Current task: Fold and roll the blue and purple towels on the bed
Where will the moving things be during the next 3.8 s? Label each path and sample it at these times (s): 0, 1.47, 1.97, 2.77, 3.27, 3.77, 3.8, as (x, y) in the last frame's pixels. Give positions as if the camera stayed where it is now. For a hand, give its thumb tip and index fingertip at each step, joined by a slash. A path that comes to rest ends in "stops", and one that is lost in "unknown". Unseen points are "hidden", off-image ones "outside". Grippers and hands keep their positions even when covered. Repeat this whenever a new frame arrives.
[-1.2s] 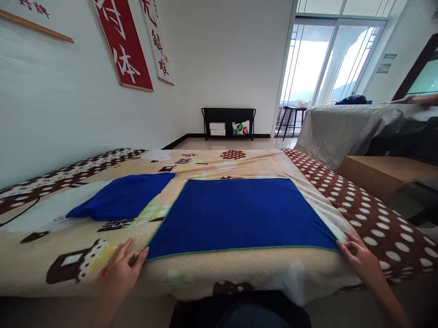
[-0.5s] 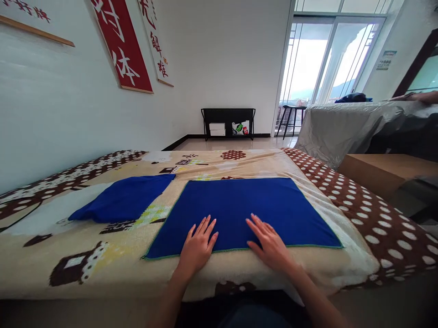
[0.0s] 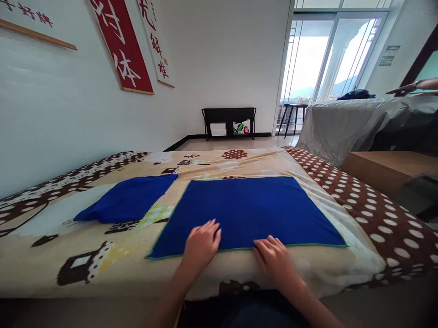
blue towel with green trim: (244, 211) (244, 209) (267, 200) (238, 149) (236, 137) (242, 209) (243, 211)
left hand: (219, 230)/(221, 224) (244, 171)/(241, 169) (218, 138)/(215, 137) (173, 113)/(169, 114) (181, 117)/(176, 116) (187, 244)/(186, 240) (186, 247)/(186, 243)
right hand: (257, 248)/(252, 244) (256, 239)/(248, 238) unknown

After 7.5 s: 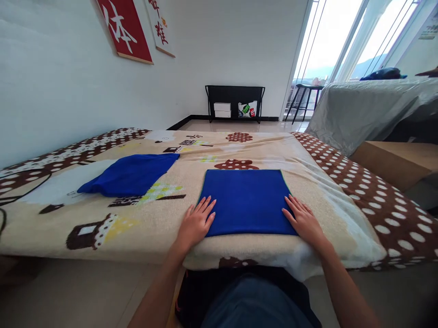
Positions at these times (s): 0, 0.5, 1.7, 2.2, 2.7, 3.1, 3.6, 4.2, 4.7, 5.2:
left hand: (214, 215)/(217, 202) (250, 223)/(254, 207) (184, 237)/(194, 230) (180, 238)/(190, 233) (180, 238)/(188, 236) (186, 229)/(187, 227) (186, 226)/(187, 224) (193, 226)/(191, 228) (192, 227)/(200, 224) (239, 248)/(251, 230)
right hand: (284, 211)/(285, 198) (254, 222)/(249, 209) (310, 237)/(304, 229) (318, 239)/(310, 232) (317, 239)/(312, 234) (313, 230)/(310, 226) (307, 225)/(307, 220) (296, 226)/(302, 225) (283, 232)/(274, 224) (273, 241)/(270, 225)

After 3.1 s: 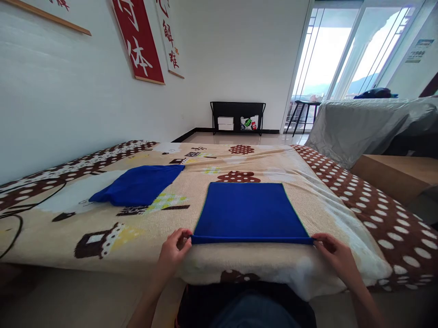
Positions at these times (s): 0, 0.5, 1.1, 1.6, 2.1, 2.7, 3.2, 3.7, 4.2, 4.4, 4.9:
left hand: (190, 238)/(191, 236) (190, 236)/(191, 233) (197, 235)/(195, 237) (196, 237)/(204, 234) (241, 259)/(253, 241) (249, 256)/(257, 237) (196, 249)/(206, 235) (191, 243)/(198, 235) (185, 247)/(193, 243) (187, 244)/(191, 243) (204, 236)/(212, 228)
right hand: (315, 243)/(312, 239) (309, 238)/(309, 233) (298, 238)/(304, 237) (285, 244)/(275, 235) (275, 253)/(272, 236) (255, 260)/(253, 234) (302, 254)/(294, 237) (308, 246)/(304, 234) (320, 250)/(312, 244) (319, 248)/(313, 246) (293, 236)/(290, 230)

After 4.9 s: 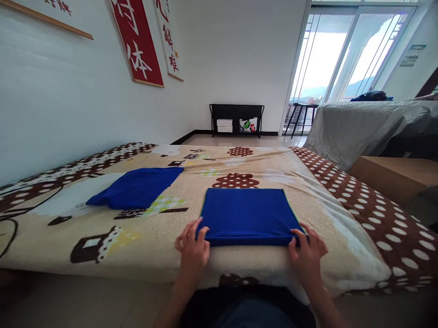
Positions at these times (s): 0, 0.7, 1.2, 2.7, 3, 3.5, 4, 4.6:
left hand: (203, 239)/(211, 231) (237, 238)/(234, 239) (214, 235)/(208, 242) (198, 253)/(208, 237) (192, 245)/(198, 238) (185, 249)/(191, 246) (218, 237)/(224, 228) (215, 240)/(217, 230)
right hand: (292, 238)/(289, 232) (262, 238)/(268, 241) (282, 238)/(292, 241) (307, 251)/(303, 235) (308, 248)/(303, 238) (316, 249)/(310, 244) (281, 238)/(274, 229) (286, 241)/(284, 229)

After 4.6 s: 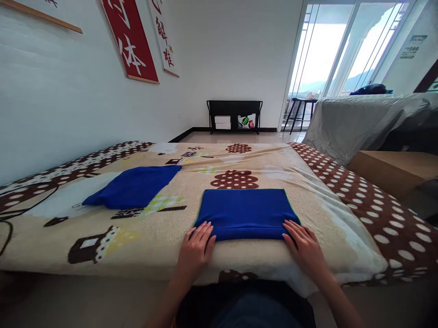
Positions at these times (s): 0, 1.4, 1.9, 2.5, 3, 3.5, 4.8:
left hand: (213, 238)/(215, 228) (245, 229)/(249, 217) (215, 210)/(212, 201) (229, 201)/(226, 191) (210, 211)/(213, 201) (194, 244)/(202, 233) (191, 228)/(192, 221)
right hand: (284, 237)/(283, 225) (248, 230)/(243, 220) (279, 210)/(284, 201) (266, 203)/(269, 192) (285, 214)/(284, 203) (307, 244)/(300, 231) (304, 226)/(301, 227)

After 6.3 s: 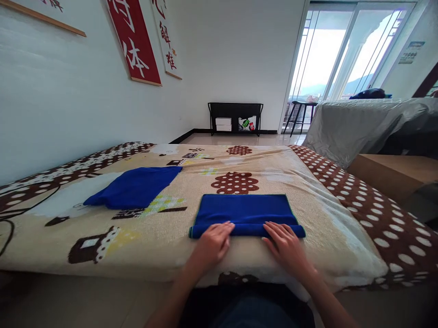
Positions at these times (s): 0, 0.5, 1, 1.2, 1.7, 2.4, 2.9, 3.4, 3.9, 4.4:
left hand: (228, 238)/(237, 226) (211, 219)/(208, 211) (228, 208)/(225, 197) (214, 207)/(212, 197) (200, 238)/(210, 227) (210, 224)/(218, 215) (214, 238)/(222, 221) (196, 227)/(199, 225) (245, 229)/(249, 218) (212, 232)/(213, 214)
right hand: (265, 238)/(262, 226) (279, 221)/(280, 212) (259, 209)/(260, 199) (272, 208)/(273, 198) (297, 238)/(287, 227) (283, 226)/(276, 217) (282, 236)/(275, 219) (299, 228)/(294, 225) (252, 228)/(247, 219) (281, 228)/(279, 211)

